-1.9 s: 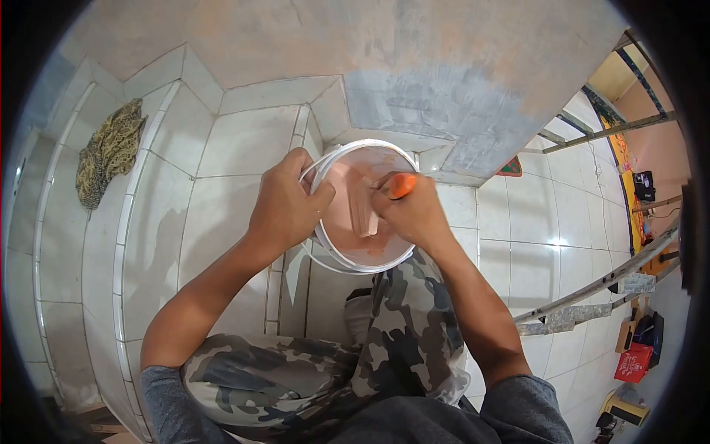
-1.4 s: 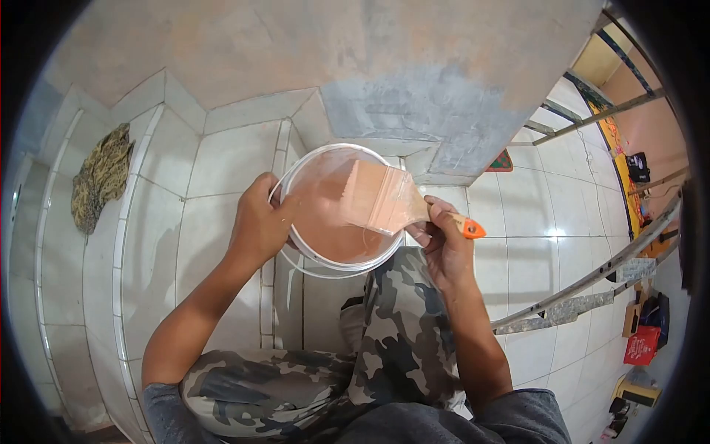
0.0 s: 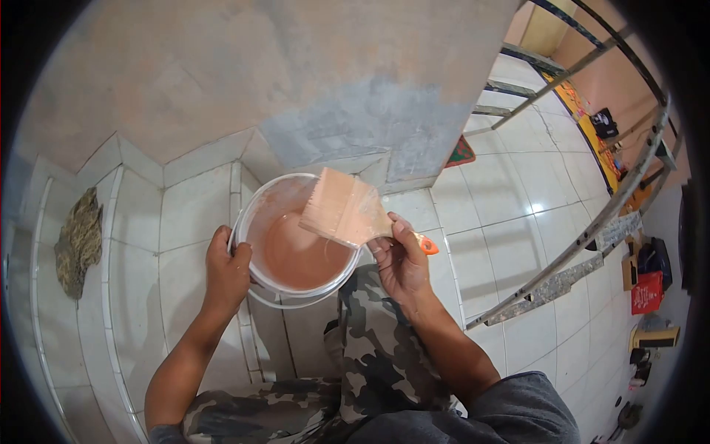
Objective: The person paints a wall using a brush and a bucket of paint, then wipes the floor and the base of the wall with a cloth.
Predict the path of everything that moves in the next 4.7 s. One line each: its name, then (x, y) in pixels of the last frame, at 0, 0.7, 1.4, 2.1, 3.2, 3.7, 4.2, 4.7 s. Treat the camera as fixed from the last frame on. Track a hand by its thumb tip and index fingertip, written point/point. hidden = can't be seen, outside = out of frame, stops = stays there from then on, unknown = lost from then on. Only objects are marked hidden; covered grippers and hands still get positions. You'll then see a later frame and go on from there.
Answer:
white paint bucket: (297, 238) (277, 233) (267, 243) (273, 243) (270, 247) (265, 249) (262, 249) (256, 252)
paintbrush with orange-tipped handle: (364, 216) (459, 189) (482, 135) (443, 192) (454, 197) (447, 182) (449, 193) (450, 197)
left hand: (244, 247)/(239, 248) (228, 241)/(224, 226) (217, 241)/(210, 227) (226, 242)/(227, 228) (220, 242)/(221, 229) (217, 243)/(214, 227) (216, 243)/(209, 226) (210, 244)/(199, 226)
right hand: (400, 225)/(388, 216) (467, 193)/(467, 187) (492, 145)/(491, 140) (449, 193)/(450, 191) (461, 199)/(462, 196) (451, 185)/(453, 182) (454, 193)/(455, 191) (456, 199)/(457, 197)

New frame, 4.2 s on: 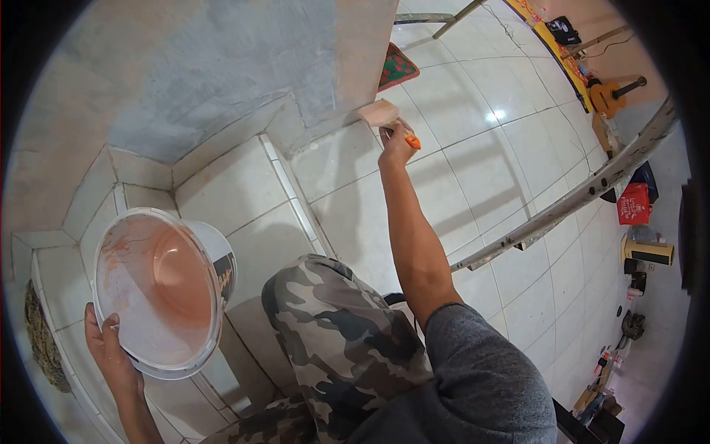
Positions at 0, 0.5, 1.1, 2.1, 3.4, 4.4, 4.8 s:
white paint bucket: (163, 292) (162, 293) (162, 294) (162, 294) (163, 292) (150, 295) (145, 294)
paintbrush with orange-tipped handle: (389, 122) (393, 128) (374, 126) (349, 134) outside (362, 33) (371, 27)
left hand: (111, 318)/(102, 294) (109, 318)/(98, 296) (109, 318)/(94, 298) (108, 316)/(96, 295) (110, 320)/(105, 300) (104, 325)/(99, 312) (101, 326)/(96, 312)
right hand: (396, 122)/(398, 118) (400, 128)/(402, 125) (383, 126)/(382, 123) (356, 134)/(358, 131) outside (381, 44)/(384, 40) (388, 12)/(376, 12)

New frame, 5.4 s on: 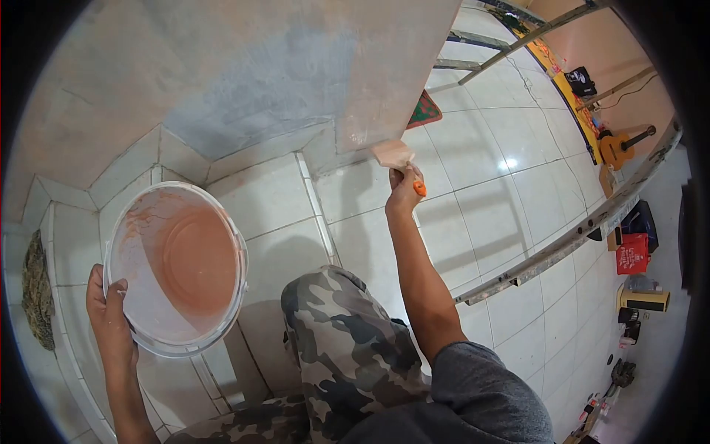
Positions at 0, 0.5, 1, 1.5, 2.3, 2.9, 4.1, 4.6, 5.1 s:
white paint bucket: (176, 268) (176, 271) (173, 269) (179, 268) (178, 298) (169, 305) (169, 264) (177, 269) (177, 268)
paintbrush with orange-tipped handle: (401, 164) (432, 108) (371, 168) (392, 117) (193, 260) (170, 255) (363, 150) (384, 155) (406, 121)
left hand: (121, 284)/(120, 264) (117, 284)/(108, 261) (114, 282)/(102, 265) (117, 281)/(106, 260) (134, 293)/(127, 296) (125, 295)/(121, 298) (115, 285)/(113, 288) (120, 286)/(121, 275) (112, 285)/(111, 270)
right hand: (409, 165)/(409, 161) (452, 123)/(448, 114) (375, 169)/(376, 164) (407, 126)/(405, 116) (182, 266)/(199, 251) (161, 259)/(172, 244) (405, 164)/(388, 150) (393, 156)/(394, 153) (424, 131)/(422, 126)

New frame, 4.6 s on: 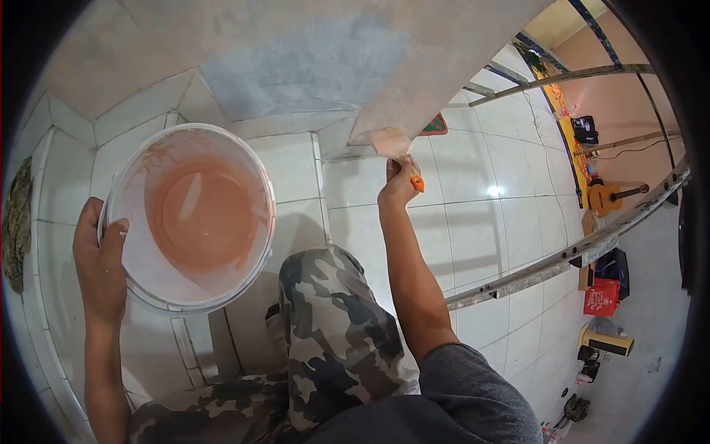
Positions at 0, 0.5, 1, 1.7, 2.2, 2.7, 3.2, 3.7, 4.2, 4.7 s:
white paint bucket: (189, 218) (185, 218) (184, 217) (183, 217) (182, 217) (181, 217) (176, 216) (172, 215) (170, 215) (166, 215)
paintbrush with orange-tipped handle: (398, 154) (435, 129) (393, 140) (386, 158) (378, 149) (409, 124) (384, 166) (378, 154) stops
left hand: (120, 224)/(123, 213) (110, 223)/(111, 206) (113, 222)/(105, 201) (111, 221)/(105, 198) (107, 221)/(90, 202) (107, 220)/(92, 203) unknown
right hand: (407, 158)/(407, 154) (449, 142)/(446, 136) (401, 138)/(401, 136) (394, 162)/(396, 159) (386, 148)/(386, 145) (420, 127)/(418, 121) (388, 168)/(391, 165) (383, 156)/(385, 153) stops

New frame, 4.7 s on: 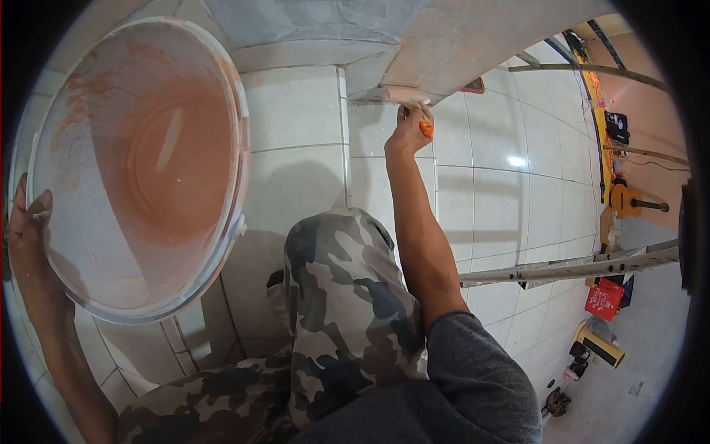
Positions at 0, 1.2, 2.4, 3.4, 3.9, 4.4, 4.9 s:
white paint bucket: (139, 170) (135, 169) (128, 169) (130, 164) (124, 156) (121, 153) (117, 162)
paintbrush with orange-tipped handle: (413, 104) (429, 112) (446, 88) (582, 57) (531, 17) (470, 83) hidden
left hand: (31, 206)/(41, 187) (34, 211)/(37, 197) (30, 212)/(37, 192) (44, 194)/(43, 167) (44, 186)/(54, 152) (44, 187)/(54, 163) (37, 190)/(44, 179)
right hand: (416, 106)/(420, 102) (435, 118)/(438, 116) (457, 93)/(452, 89) (595, 91)/(588, 79) (552, 22)/(540, 17) (476, 87)/(476, 84) (631, 63)/(618, 48)

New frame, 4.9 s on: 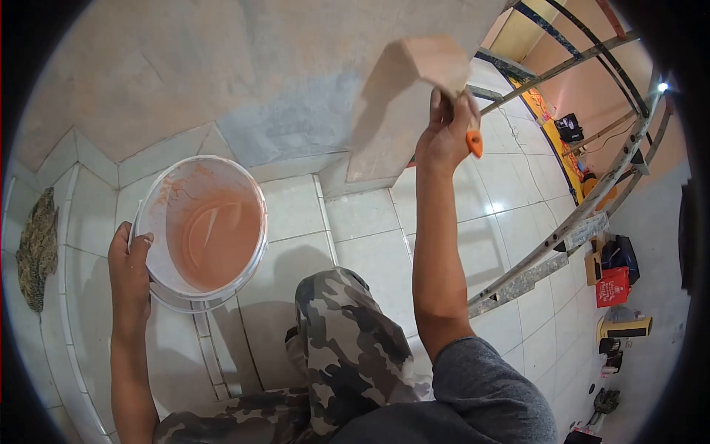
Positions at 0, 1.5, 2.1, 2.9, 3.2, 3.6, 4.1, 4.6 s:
white paint bucket: (202, 232) (203, 234) (219, 237) (214, 250) (208, 249) (210, 254) (199, 245) (206, 241)
paintbrush with orange-tipped handle: (449, 82) (444, 142) (315, 181) (223, 228) (240, 218) (227, 236) (245, 233) (276, 228)
left hand: (145, 234)/(147, 231) (151, 232)/(155, 221) (164, 236)/(157, 250) (166, 247)/(156, 257) (161, 247)/(150, 257) (167, 248)/(156, 256) (154, 244)/(145, 256) (157, 247)/(150, 256)
right hand: (465, 99)/(461, 92) (455, 144)/(450, 140) (338, 171)/(329, 161) (214, 224)/(230, 218) (250, 193)/(252, 201) (217, 230)/(236, 232) (255, 223)/(256, 217) (316, 226)/(309, 218)

